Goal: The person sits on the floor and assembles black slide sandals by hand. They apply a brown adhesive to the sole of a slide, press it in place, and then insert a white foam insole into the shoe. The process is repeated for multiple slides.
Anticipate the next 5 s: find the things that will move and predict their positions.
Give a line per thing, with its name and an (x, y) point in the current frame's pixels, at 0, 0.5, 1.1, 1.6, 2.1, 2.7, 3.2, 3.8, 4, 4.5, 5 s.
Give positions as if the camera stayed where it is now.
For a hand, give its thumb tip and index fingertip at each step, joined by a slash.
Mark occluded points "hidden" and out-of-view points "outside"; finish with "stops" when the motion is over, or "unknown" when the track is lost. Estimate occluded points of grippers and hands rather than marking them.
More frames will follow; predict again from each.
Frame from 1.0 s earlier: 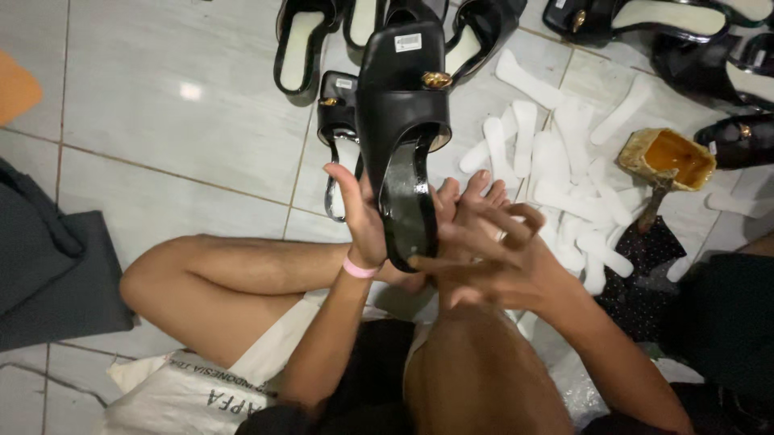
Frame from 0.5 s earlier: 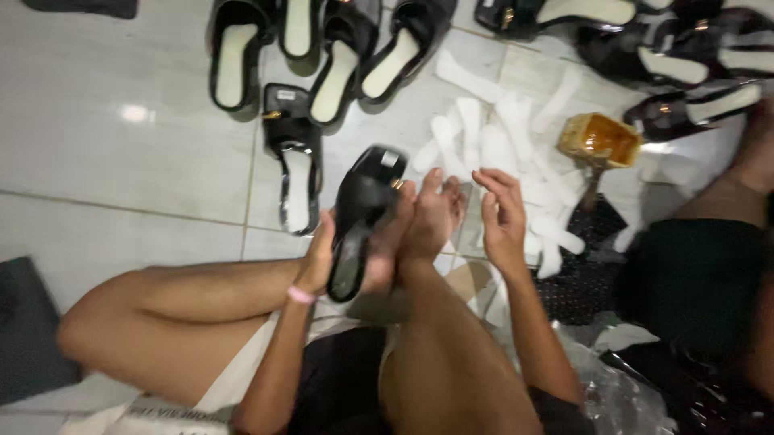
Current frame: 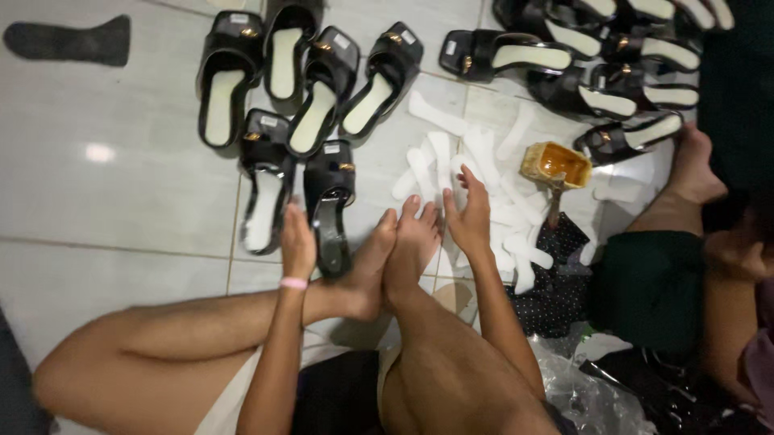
white foam insole: hidden hidden hidden (519, 267) (451, 220) (441, 245) (425, 233) (425, 221) (426, 225) (431, 228) (432, 228)
white foam insole: hidden hidden hidden (547, 265) (482, 225) (460, 254) (496, 285) hidden hidden hidden hidden
left hand: (295, 203)/(296, 194) (445, 259)/(444, 242) (452, 267)/(472, 251) (449, 249)/(463, 244) (449, 238)/(449, 210) (452, 264)/(457, 225) (453, 239)/(443, 235) (448, 227)/(447, 227) (448, 228)/(446, 236) (453, 244)/(442, 246) (458, 247)/(451, 230)
right hand: (446, 190)/(463, 165) (538, 231)/(564, 209) (500, 280)/(543, 248) (532, 259)/(553, 250) (473, 222)/(482, 206) (433, 263)/(454, 241) (487, 277)/(521, 264) (431, 256)/(463, 233) (469, 252)/(487, 238) (469, 245)/(504, 233) (460, 272)/(487, 255)

